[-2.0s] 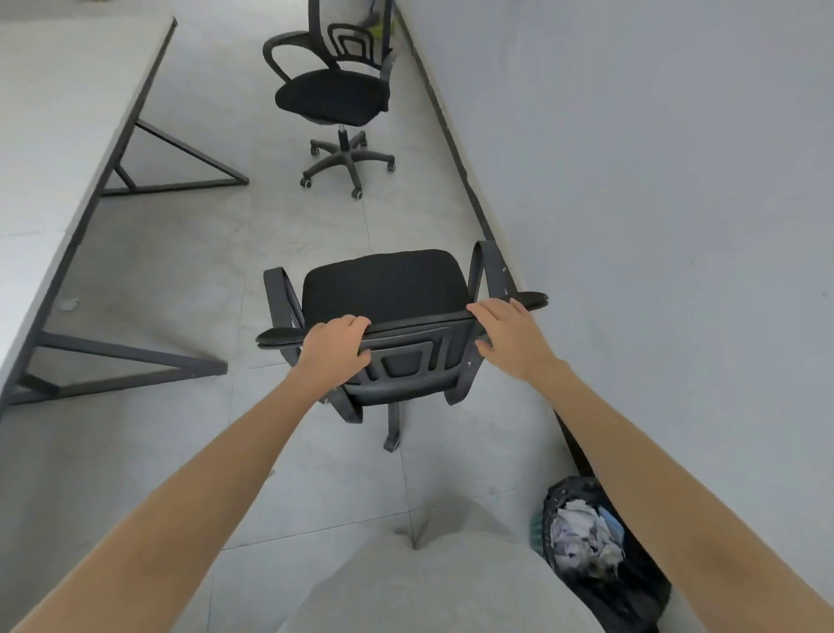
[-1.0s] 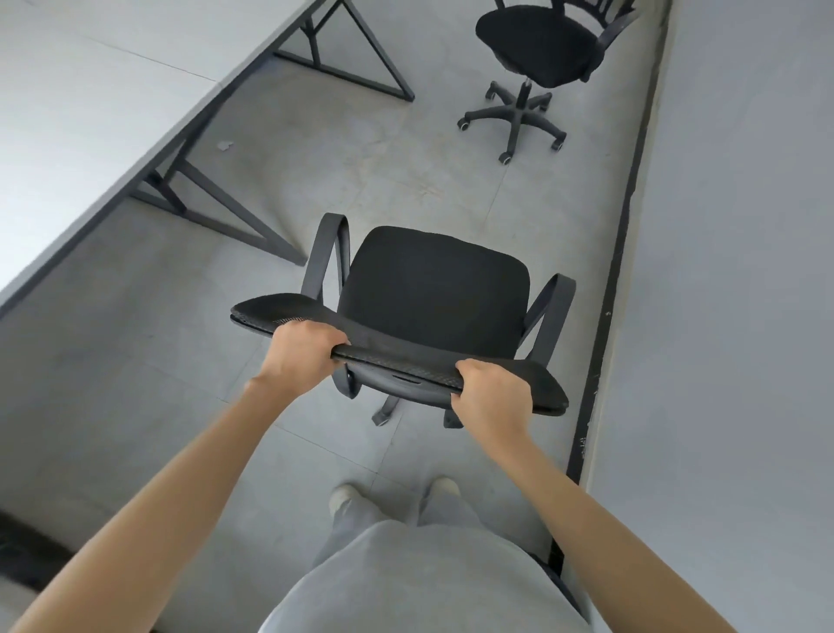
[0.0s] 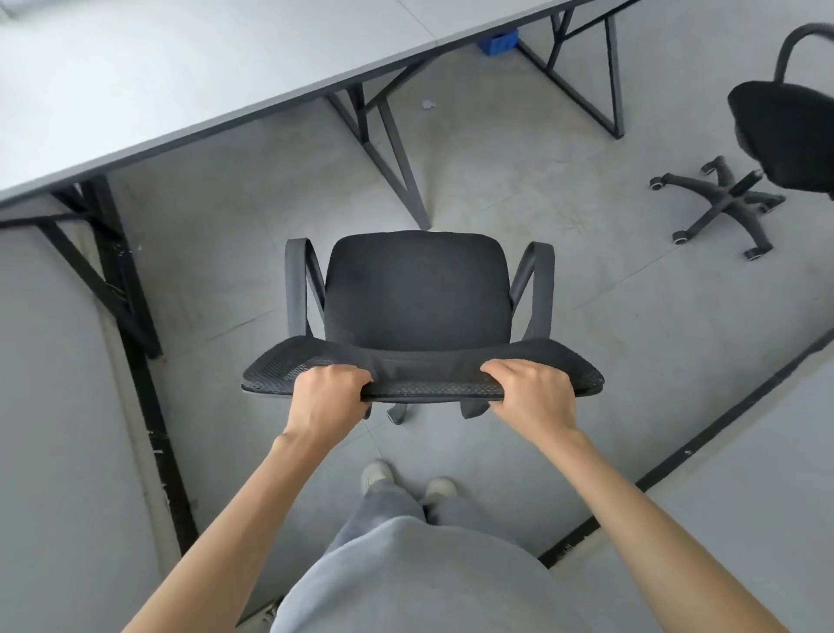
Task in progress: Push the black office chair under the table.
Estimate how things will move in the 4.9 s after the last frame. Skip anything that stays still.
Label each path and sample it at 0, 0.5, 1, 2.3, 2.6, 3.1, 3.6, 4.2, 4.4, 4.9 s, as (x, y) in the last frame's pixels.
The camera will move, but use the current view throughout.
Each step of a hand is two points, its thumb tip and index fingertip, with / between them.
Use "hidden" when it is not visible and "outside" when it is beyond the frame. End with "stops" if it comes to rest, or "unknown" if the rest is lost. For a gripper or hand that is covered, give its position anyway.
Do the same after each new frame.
black mesh office chair: (418, 320) (432, 329) (445, 325) (227, 254) (191, 221) (171, 181) (155, 179) (158, 192) stops
left hand: (348, 405)/(353, 408) (428, 427)/(425, 425) (522, 385)/(514, 381) (234, 273)/(218, 277) (176, 242)/(159, 243) (128, 183)/(117, 184) (109, 171)/(100, 170) (224, 174)/(233, 165) (283, 201)/(300, 194) (495, 197)/(512, 196)
right hand: (498, 415)/(487, 384) (548, 371)/(529, 352) (568, 272)/(547, 274) (312, 218)/(305, 210) (265, 196)/(257, 183) (206, 142)/(208, 136) (195, 131)/(190, 122) (312, 177)/(308, 160) (379, 235)/(376, 217) (511, 316)/(519, 298)

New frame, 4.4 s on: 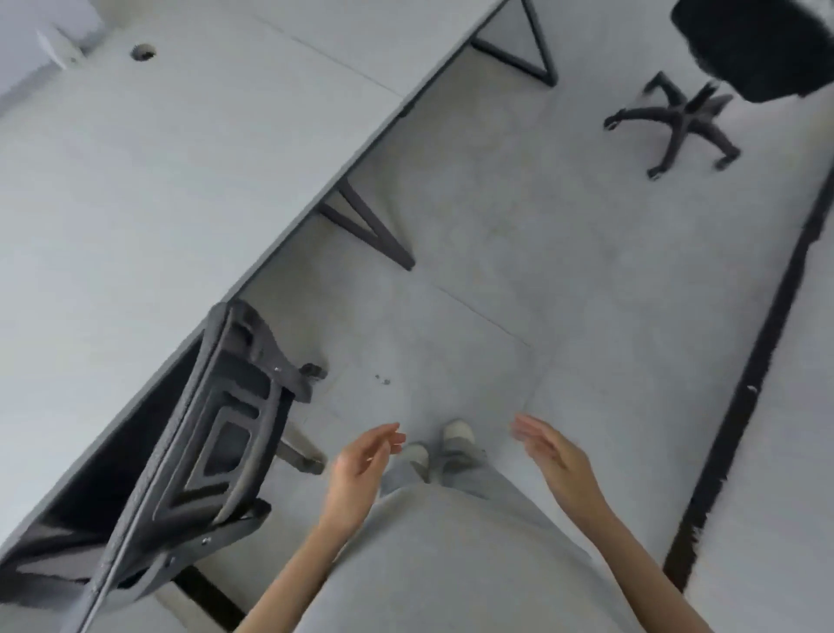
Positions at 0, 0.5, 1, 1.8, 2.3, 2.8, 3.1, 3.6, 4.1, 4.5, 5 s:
black mesh office chair: (743, 52) (743, 52) (743, 52) (743, 52) (743, 52) (743, 52) (743, 52) (747, 75) (749, 86) (728, 96) (724, 101)
left hand: (383, 445)/(401, 429) (641, 337)/(672, 337) (762, 222)/(790, 219) outside outside outside outside outside outside outside outside
right hand: (524, 443)/(513, 423) (711, 475)/(714, 452) outside outside outside outside outside outside outside outside outside

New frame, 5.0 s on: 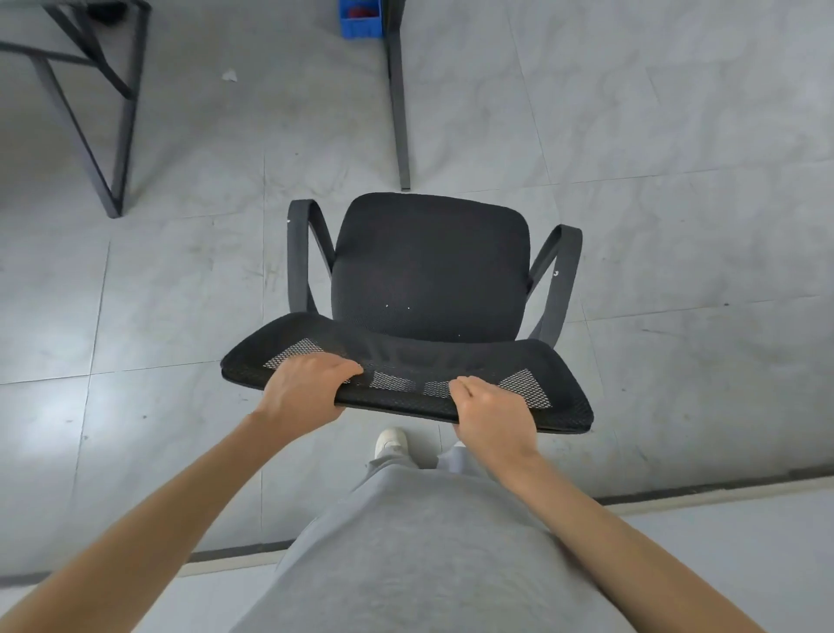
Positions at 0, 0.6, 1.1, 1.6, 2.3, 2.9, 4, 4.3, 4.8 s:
black mesh office chair: (424, 300) (389, 294) (345, 300) (317, 305) (258, 256) (185, 196) (138, 142) (135, 146) (120, 139)
left hand: (334, 402)/(354, 380) (251, 388)/(275, 377) (282, 420)/(290, 408) (221, 425)/(225, 404) (93, 344)/(86, 330) outside outside outside outside
right hand: (474, 439)/(466, 421) (377, 425)/(379, 398) (415, 386)/(400, 369) (356, 382)/(341, 376) (222, 304)/(211, 283) (105, 172)/(96, 157) (12, 54)/outside outside (30, 116)/(51, 111)

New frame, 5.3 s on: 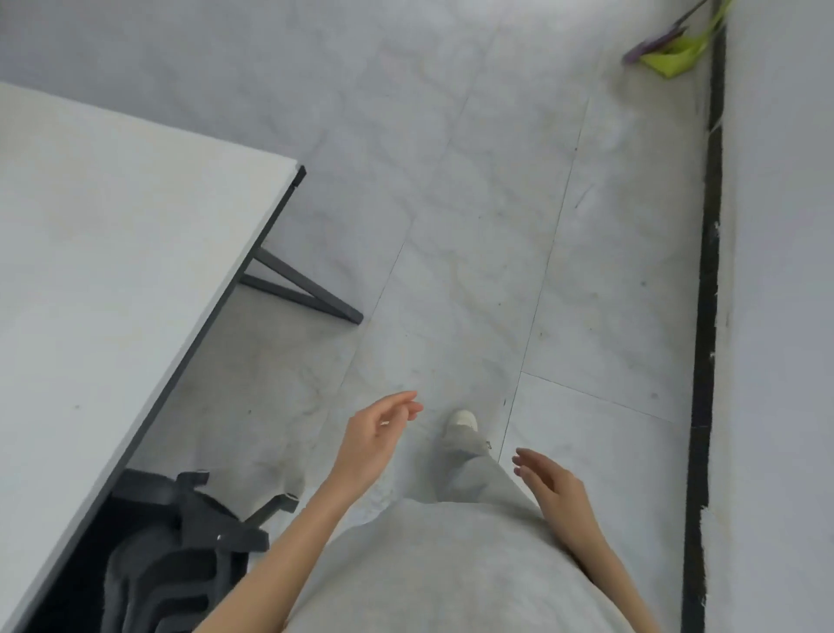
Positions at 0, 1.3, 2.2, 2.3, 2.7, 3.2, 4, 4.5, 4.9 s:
left hand: (405, 408)/(420, 395) outside outside outside outside outside outside outside outside
right hand: (519, 471)/(513, 452) outside outside outside outside outside outside outside outside

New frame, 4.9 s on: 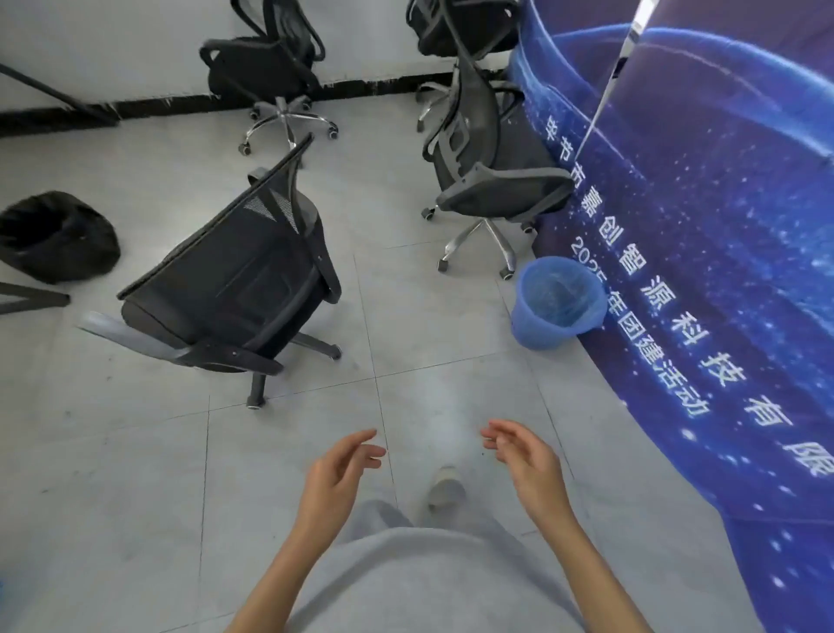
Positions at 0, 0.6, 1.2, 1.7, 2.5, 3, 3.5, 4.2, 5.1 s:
black mesh office chair: (235, 281) (235, 281) (235, 282) (239, 284) (261, 309) (230, 320) (123, 374) outside outside
left hand: (360, 447)/(380, 433) (260, 244)/(249, 227) (205, 272)/(187, 254) (202, 277)/(199, 263) (328, 241)/(315, 233) (292, 218)/(277, 220) (122, 287)/(112, 298) outside outside
right hand: (497, 439)/(486, 426) (361, 215)/(346, 208) (286, 199)/(275, 191) (289, 203)/(274, 189) (311, 166)/(298, 165) (248, 154)/(240, 156) (125, 217)/(113, 217) outside outside

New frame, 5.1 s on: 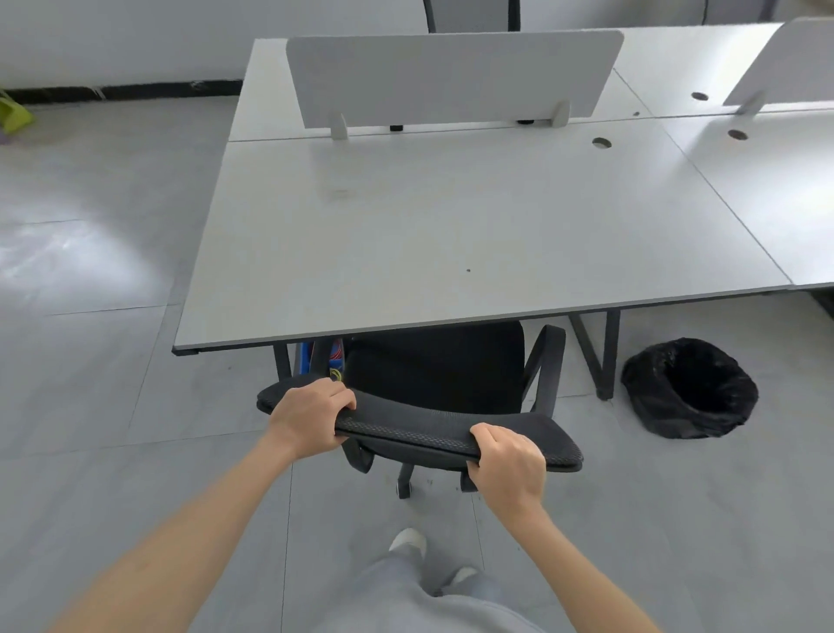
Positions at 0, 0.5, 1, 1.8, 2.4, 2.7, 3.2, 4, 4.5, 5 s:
black mesh office chair: (430, 398) (437, 405) (440, 390) (450, 372) (439, 367) (439, 367) (439, 367) hidden hidden hidden
left hand: (335, 445)/(345, 418) (353, 470)/(361, 443) (331, 401)/(341, 386) (395, 375)/(396, 363) (474, 467)/(491, 451) (694, 572)/(718, 581) outside outside unknown
right hand: (474, 480)/(476, 455) (505, 499)/(501, 482) (454, 466)/(461, 454) (517, 407)/(516, 391) (616, 542)/(610, 516) outside outside outside unknown

